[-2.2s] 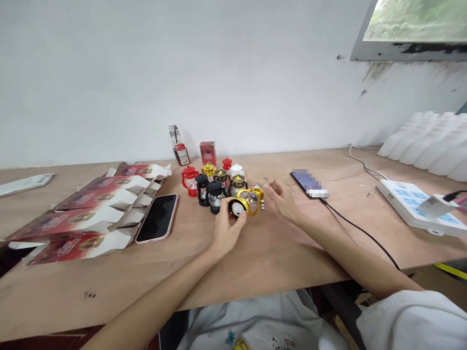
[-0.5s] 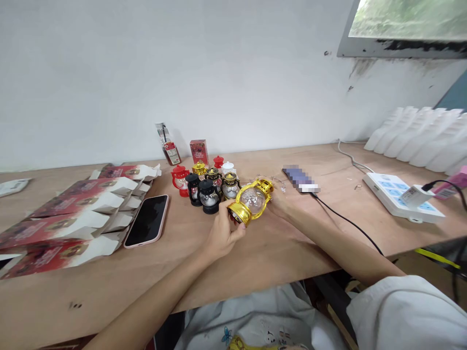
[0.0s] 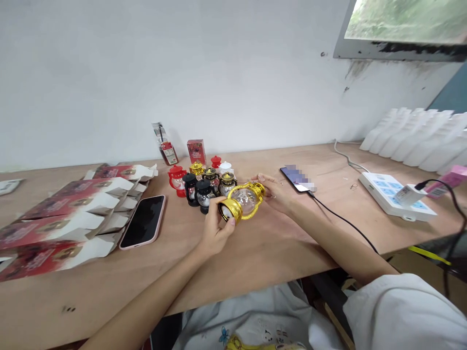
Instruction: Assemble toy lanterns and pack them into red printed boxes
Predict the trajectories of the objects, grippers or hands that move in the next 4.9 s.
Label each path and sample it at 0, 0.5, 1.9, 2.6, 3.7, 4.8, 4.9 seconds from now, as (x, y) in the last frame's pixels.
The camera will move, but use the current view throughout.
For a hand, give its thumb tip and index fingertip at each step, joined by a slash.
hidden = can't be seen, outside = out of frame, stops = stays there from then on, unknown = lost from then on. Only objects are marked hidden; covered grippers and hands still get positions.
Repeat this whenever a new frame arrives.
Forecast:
gold toy lantern: (243, 201) (241, 208) (237, 216) (236, 214) (230, 212) stops
left hand: (234, 216)/(228, 201) (240, 221)/(234, 203) (242, 218)/(236, 206) (241, 221)/(237, 205) (235, 215)/(229, 202) (240, 217)/(231, 209) (240, 218)/(232, 209)
right hand: (257, 175)/(252, 181) (276, 166)/(275, 171) (241, 211)/(239, 217) (258, 176)/(258, 180) (243, 206)/(240, 208) (241, 210)/(235, 211) (242, 211)/(234, 212)

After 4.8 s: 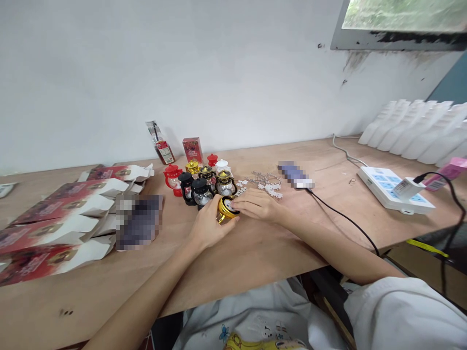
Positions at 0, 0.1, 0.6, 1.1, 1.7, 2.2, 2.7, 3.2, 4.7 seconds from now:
right hand: (238, 209)/(231, 210) (238, 209)/(231, 211) (238, 211)/(233, 212) (253, 185)/(258, 187) (241, 199)/(241, 200) (236, 207)/(235, 207) stops

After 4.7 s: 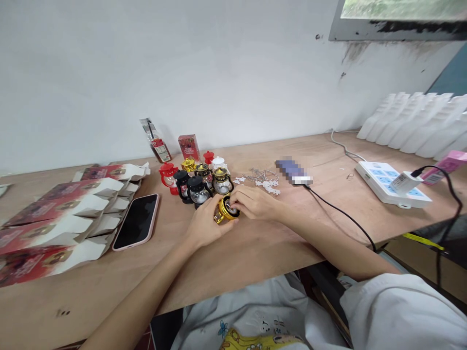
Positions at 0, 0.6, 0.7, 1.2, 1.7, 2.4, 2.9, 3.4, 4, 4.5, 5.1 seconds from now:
gold toy lantern: (224, 210) (224, 210) (224, 210) (224, 209) (225, 209) (225, 209) (215, 205) (148, 200) (158, 191) (163, 196) (163, 196)
black toy lantern: (182, 187) (182, 187) (182, 187) (182, 187) (182, 187) (182, 187) (182, 187) (182, 187) (182, 187) (183, 186) (157, 143)
left hand: (235, 219)/(228, 205) (236, 217)/(229, 205) (236, 217)/(228, 205) (236, 218)/(228, 208) (235, 215)/(226, 202) (230, 217)/(226, 204) (226, 208)/(234, 201) (168, 204)/(182, 195) (170, 193)/(173, 190) (179, 182)/(186, 171) (132, 138)/(142, 132)
right hand: (232, 205)/(234, 207) (232, 206)/(230, 203) (232, 206)/(230, 205) (233, 205)/(234, 205) (250, 192)/(249, 192) (230, 204)/(230, 211) (228, 210)/(226, 212) (251, 182)/(246, 185) (244, 190)/(241, 189) (240, 192)/(239, 190) (241, 190)/(239, 183)

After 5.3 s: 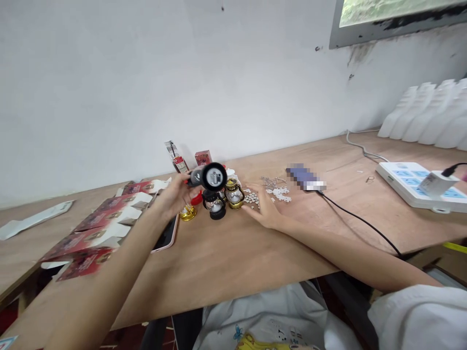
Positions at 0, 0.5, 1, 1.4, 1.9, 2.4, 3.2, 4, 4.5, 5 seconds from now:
black toy lantern: (207, 177) (244, 208) (233, 216) (234, 212) (228, 208) (231, 211) (234, 215) stops
left hand: (192, 178)/(197, 173) (237, 203)/(240, 200) (230, 231)/(238, 202) (243, 225)/(240, 204) (235, 223)/(232, 202) (236, 225)/(235, 206) (238, 229)/(239, 207) stops
right hand: (244, 207)/(246, 187) (240, 222)/(253, 194) (232, 229)/(238, 206) (243, 201)/(241, 200) (271, 200)/(262, 199) (270, 199)/(260, 201) (238, 216)/(244, 218) (263, 197)/(260, 199) (262, 198)/(259, 202) (256, 191)/(256, 189)

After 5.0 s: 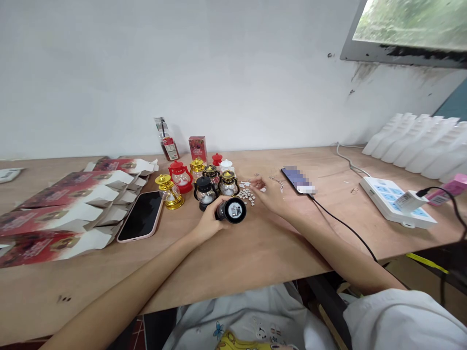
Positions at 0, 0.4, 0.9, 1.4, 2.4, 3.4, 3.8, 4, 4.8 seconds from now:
right hand: (251, 187)/(252, 185) (244, 203)/(246, 205) (240, 209)/(240, 212) (240, 212)/(235, 215) (263, 195)/(258, 200) (257, 193)/(251, 193) (240, 208)/(241, 210) (237, 210)/(235, 212) (235, 222)/(225, 215)

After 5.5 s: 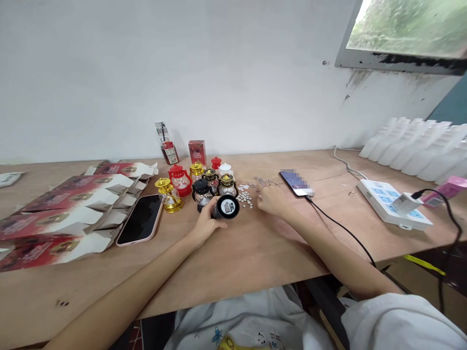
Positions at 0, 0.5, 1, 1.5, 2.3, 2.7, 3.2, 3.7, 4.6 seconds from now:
small white battery cover: hidden hidden (242, 199) (233, 206) (232, 210) (232, 211) stops
right hand: (263, 199)/(259, 197) (251, 193)/(248, 189) (243, 197)/(243, 199) (236, 207)/(233, 206) (233, 209)/(231, 208) (233, 210)/(232, 210) (232, 214)/(235, 204) stops

